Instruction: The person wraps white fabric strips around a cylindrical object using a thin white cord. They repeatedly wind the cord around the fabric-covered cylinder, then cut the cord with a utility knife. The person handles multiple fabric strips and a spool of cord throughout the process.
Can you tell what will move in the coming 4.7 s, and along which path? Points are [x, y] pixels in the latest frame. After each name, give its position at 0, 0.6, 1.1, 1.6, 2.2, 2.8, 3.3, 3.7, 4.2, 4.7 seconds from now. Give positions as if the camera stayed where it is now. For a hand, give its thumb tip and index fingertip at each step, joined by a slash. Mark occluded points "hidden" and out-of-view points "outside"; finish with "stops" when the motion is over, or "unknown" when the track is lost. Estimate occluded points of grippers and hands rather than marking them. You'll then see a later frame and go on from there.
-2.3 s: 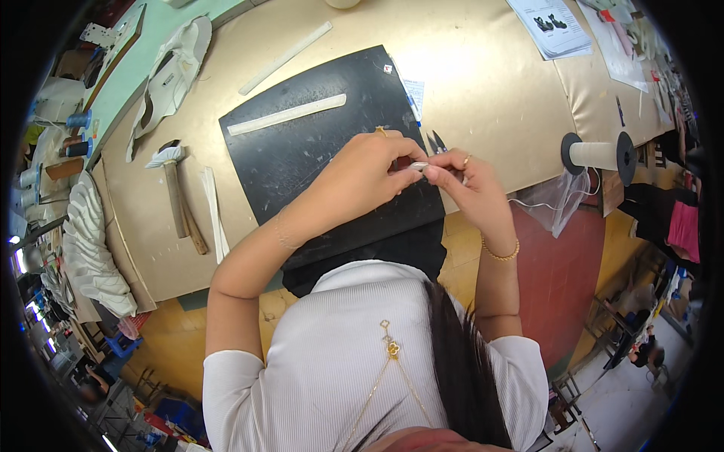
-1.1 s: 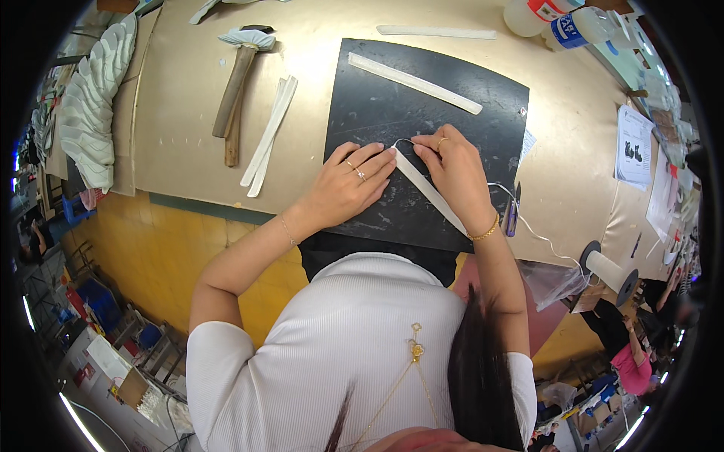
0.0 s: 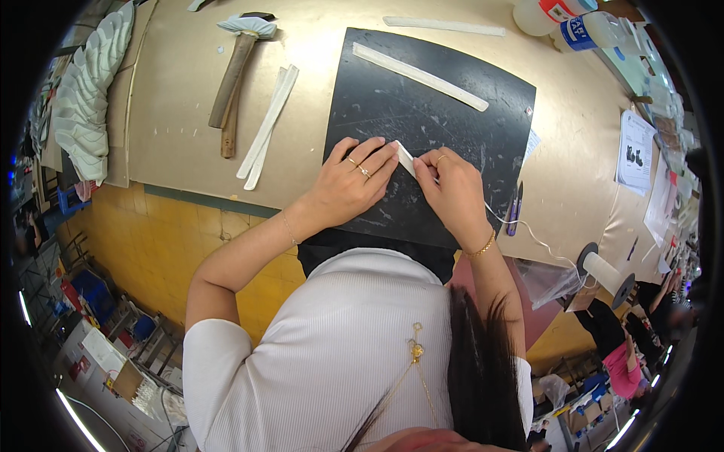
white fabric strip: [412, 167] [408, 162] [411, 169] [412, 172] [423, 184] [423, 186] [419, 180] [424, 184] [430, 192] [424, 187]
thin white cord: [525, 226] [525, 228] [527, 228] [526, 229] [526, 234] [526, 235] [526, 234] [528, 250] [537, 267] [534, 259]
left hand: [381, 180]/[394, 156] [381, 178]/[398, 154] [380, 176]/[395, 157] [383, 175]/[398, 153] [384, 177]/[400, 150] [383, 181]/[410, 159] [383, 173]/[388, 132] [391, 195]/[412, 167] [393, 201]/[415, 173] [403, 217]/[429, 195]
right hand: [417, 163]/[421, 164] [414, 161]/[420, 163] [419, 169]/[423, 168] [417, 177]/[409, 158] [427, 188]/[417, 167] [431, 189]/[417, 167] [433, 190]/[417, 168] [440, 205]/[431, 187] [457, 227]/[449, 211] [454, 226]/[446, 209]

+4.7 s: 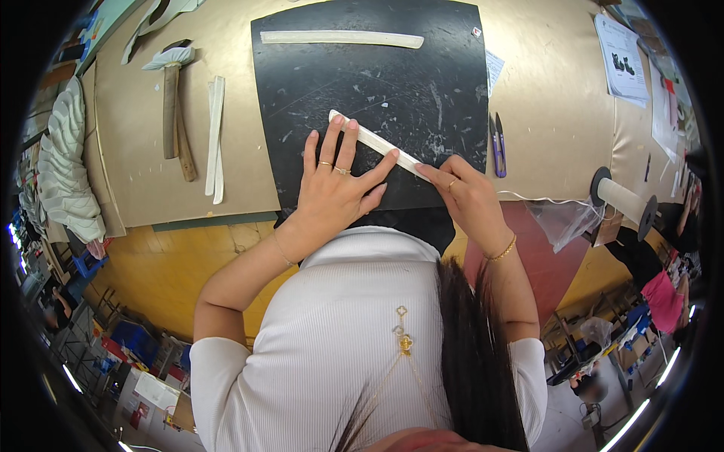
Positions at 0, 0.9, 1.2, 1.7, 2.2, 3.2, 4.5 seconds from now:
white fabric strip: [388, 149] [394, 153] [390, 153] [388, 154] [389, 154] [439, 164] [330, 170]
purple thread snips: [498, 146] [498, 146] [498, 146] [498, 146] [498, 146] [497, 202] [545, 112]
thin white cord: [534, 199] [547, 205] [549, 210] [548, 212] [547, 206] [543, 160] [528, 149]
left hand: [377, 186]/[395, 155] [400, 199]/[412, 164] [398, 201]/[417, 169] [403, 208]/[424, 175] [408, 204]/[423, 167] [447, 176]/[447, 159] [348, 166]/[347, 152]
right hand: [433, 181]/[417, 166] [459, 193]/[447, 179] [478, 211]/[461, 191] [475, 205]/[459, 189] [472, 205]/[461, 187] [477, 199]/[487, 176] [546, 110]/[547, 104]

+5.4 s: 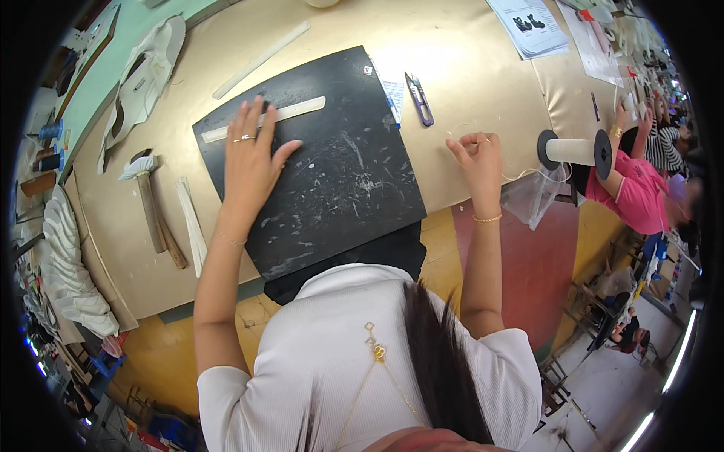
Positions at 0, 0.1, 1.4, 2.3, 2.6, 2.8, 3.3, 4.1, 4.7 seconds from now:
white fabric strip: [265, 119] [265, 118] [302, 167] [308, 167] [308, 168] [308, 168] [303, 173] [314, 171] [314, 171]
thin white cord: [515, 177] [511, 178] [428, 191] [426, 189] [423, 189] [422, 189] [428, 186] [443, 178] [443, 178]
left hand: [294, 143]/[271, 108] [297, 145]/[273, 109] [322, 221]/[306, 188] [307, 220]/[269, 195] [307, 221]/[268, 194] [307, 221]/[268, 195] [304, 222]/[264, 191] [307, 220]/[271, 185] [324, 228]/[296, 178]
right hand: [457, 143]/[465, 145] [452, 139]/[460, 141] [248, 253]/[256, 243] [266, 180]/[274, 181] [266, 180]/[276, 181] [266, 180]/[275, 180] [292, 172]/[305, 173] [320, 163]/[332, 162] [320, 163]/[333, 161]

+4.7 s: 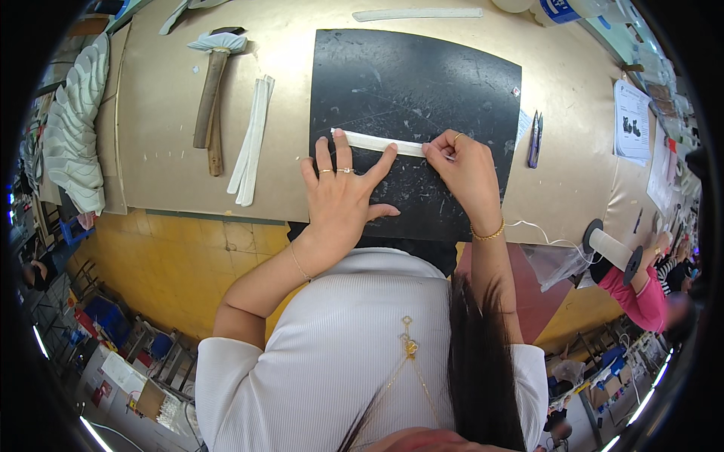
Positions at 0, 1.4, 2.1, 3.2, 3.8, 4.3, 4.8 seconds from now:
white fabric strip: [407, 148] [409, 153] [403, 147] [392, 146] [361, 146] [395, 148] [447, 153]
thin white cord: [527, 224] [551, 230] [548, 228] [549, 228] [543, 223] stops
left hand: [391, 208]/[395, 147] [416, 195]/[418, 152] [430, 201]/[438, 152] [452, 188]/[467, 156] [439, 153]/[465, 155] [445, 154]/[464, 154] [456, 154]/[468, 149]
right hand: [426, 146]/[435, 150] [463, 155]/[470, 158] [472, 151]/[479, 155] [480, 159]/[483, 157] [466, 176]/[469, 160] [462, 179]/[465, 161] [469, 180]/[477, 169]

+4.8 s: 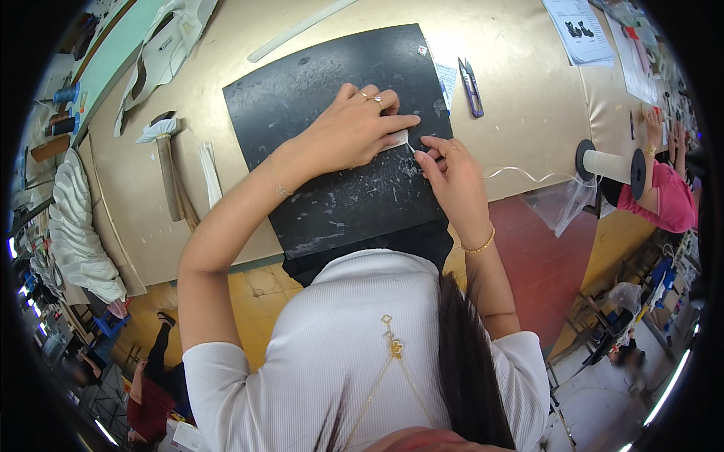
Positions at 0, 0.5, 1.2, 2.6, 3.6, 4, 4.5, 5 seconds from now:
white fabric strip: [390, 140] [396, 143] [433, 189] [383, 168] [344, 159] [347, 161] [330, 157] [330, 158]
thin white cord: [515, 169] [515, 168] [452, 163] [424, 160] [459, 131] [459, 133] [466, 138] [469, 142]
left hand: [393, 138]/[404, 128] [395, 142]/[394, 135] [432, 176]/[434, 162] [324, 158]/[318, 154] [322, 184]/[318, 160] stops
right hand: [418, 157]/[423, 143] [417, 166]/[420, 153] [445, 163]/[442, 140] [460, 173]/[462, 174] [324, 140]/[329, 134] [332, 146]/[331, 142] [356, 160]/[328, 152] [353, 165]/[332, 151]

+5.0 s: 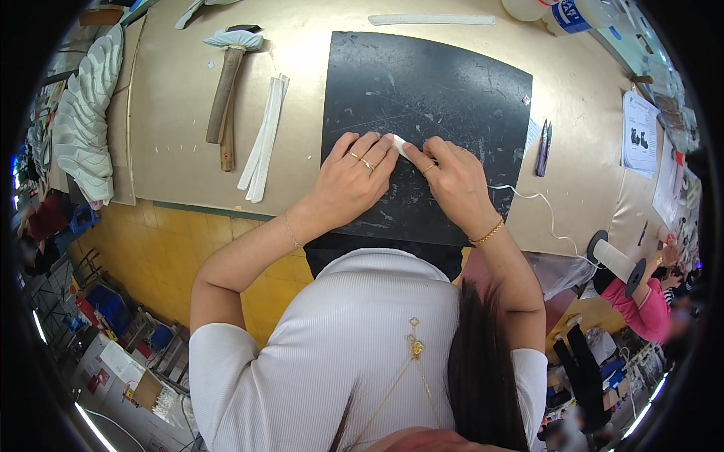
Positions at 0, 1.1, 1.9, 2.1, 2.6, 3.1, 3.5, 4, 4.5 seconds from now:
white fabric strip: [404, 150] [438, 177] [434, 175] stops
thin white cord: [532, 195] [543, 214] [547, 216] [546, 216] [548, 217] [550, 229] [551, 231] [553, 234] [553, 253]
left hand: [381, 171]/[394, 148] [389, 176]/[402, 144] [410, 216]/[433, 173] [411, 220]/[436, 174] [418, 218]/[437, 174] [417, 224]/[441, 182] [420, 230]/[449, 189] [436, 223]/[452, 194] [434, 227]/[456, 199]
right hand: [421, 167]/[409, 145] [461, 199]/[451, 182] [455, 201]/[449, 184] [455, 201]/[449, 184] [456, 200]/[449, 183] [468, 213]/[461, 198] [467, 215]/[462, 199] [472, 218]/[467, 201] [484, 235]/[478, 220]

